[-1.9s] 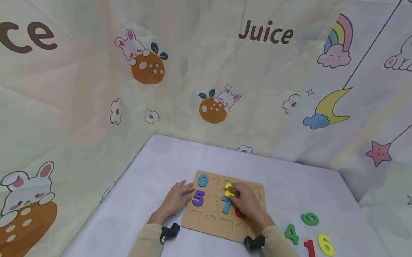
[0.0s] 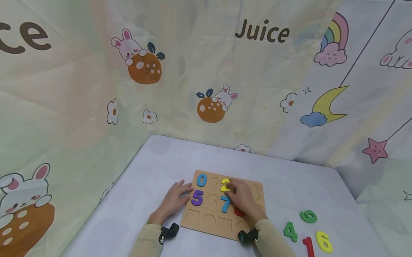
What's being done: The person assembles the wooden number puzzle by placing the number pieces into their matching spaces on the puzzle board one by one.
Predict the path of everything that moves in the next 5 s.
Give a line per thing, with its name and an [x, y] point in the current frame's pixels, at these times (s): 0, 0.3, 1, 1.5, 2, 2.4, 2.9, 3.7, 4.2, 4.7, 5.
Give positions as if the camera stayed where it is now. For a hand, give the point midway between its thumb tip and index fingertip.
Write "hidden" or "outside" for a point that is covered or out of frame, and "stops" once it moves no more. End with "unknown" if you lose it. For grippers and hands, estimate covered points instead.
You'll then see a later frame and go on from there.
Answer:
green number 9 piece: [308, 216] [308, 216] [308, 216] [308, 216] [308, 216] [308, 216] [311, 215] [310, 216] [306, 214] [299, 212] [291, 209]
right hand: [227, 191] [229, 191] [245, 194] [267, 196] [290, 199] [306, 204] [313, 209] [312, 216] [311, 214] [302, 212] [294, 210]

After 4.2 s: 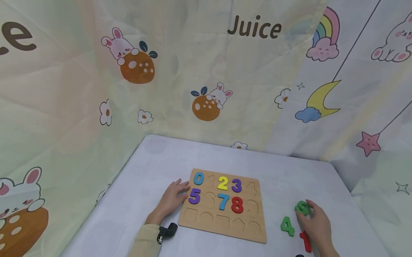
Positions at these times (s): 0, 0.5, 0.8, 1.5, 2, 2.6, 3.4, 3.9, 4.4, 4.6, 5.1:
green number 9 piece: [302, 208] [295, 206] [287, 204] [273, 204] [262, 203] [258, 205] [253, 207] stops
right hand: [307, 208] [299, 207] [291, 205] [274, 210] [264, 208] [259, 210] [254, 215] [254, 214] [261, 212] [267, 214] [277, 223]

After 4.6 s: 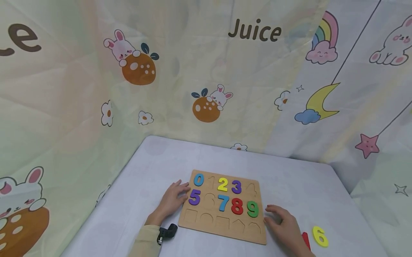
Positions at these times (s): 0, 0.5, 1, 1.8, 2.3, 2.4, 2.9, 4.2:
green number 4 piece: [287, 228] [287, 228] [285, 228] [285, 231] [283, 232] [283, 232] [282, 231] [274, 221]
right hand: [267, 215] [277, 225] [283, 231] [289, 238] [286, 237] [284, 237] [281, 235] [275, 228]

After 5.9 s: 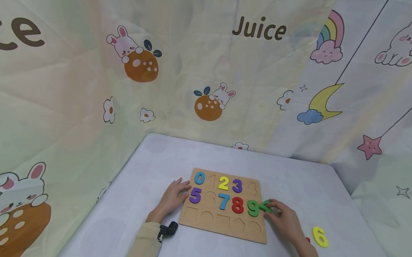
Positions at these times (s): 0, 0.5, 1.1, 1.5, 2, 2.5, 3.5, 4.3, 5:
green number 4 piece: [265, 206] [260, 201] [256, 197] [255, 194] [253, 191] stops
right hand: [267, 212] [262, 207] [259, 202] [258, 200] [256, 197] [255, 196] [254, 193] [255, 194] [266, 203]

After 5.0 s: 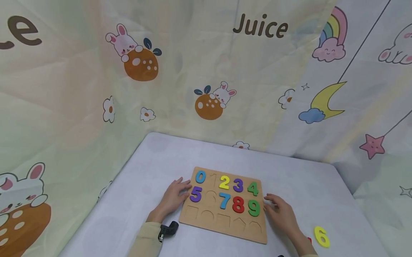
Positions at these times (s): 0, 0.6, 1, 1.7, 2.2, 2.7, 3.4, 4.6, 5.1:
red number 1 piece: [310, 240] [310, 240] [310, 240] [310, 240] [308, 247] [309, 249] [307, 246] [278, 227] [267, 220]
right hand: [267, 202] [280, 216] [288, 223] [295, 238] [302, 248] [304, 252] [306, 251] [277, 232] [266, 223]

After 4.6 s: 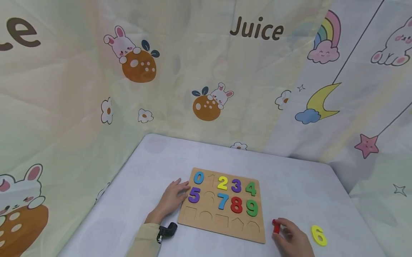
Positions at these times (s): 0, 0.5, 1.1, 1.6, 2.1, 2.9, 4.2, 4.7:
red number 1 piece: [276, 226] [265, 220] [254, 220] [250, 219] [246, 220] [239, 219] [225, 215] [222, 216]
right hand: [275, 231] [264, 223] [252, 222] [247, 222] [243, 223] [237, 222] [223, 220] [221, 221]

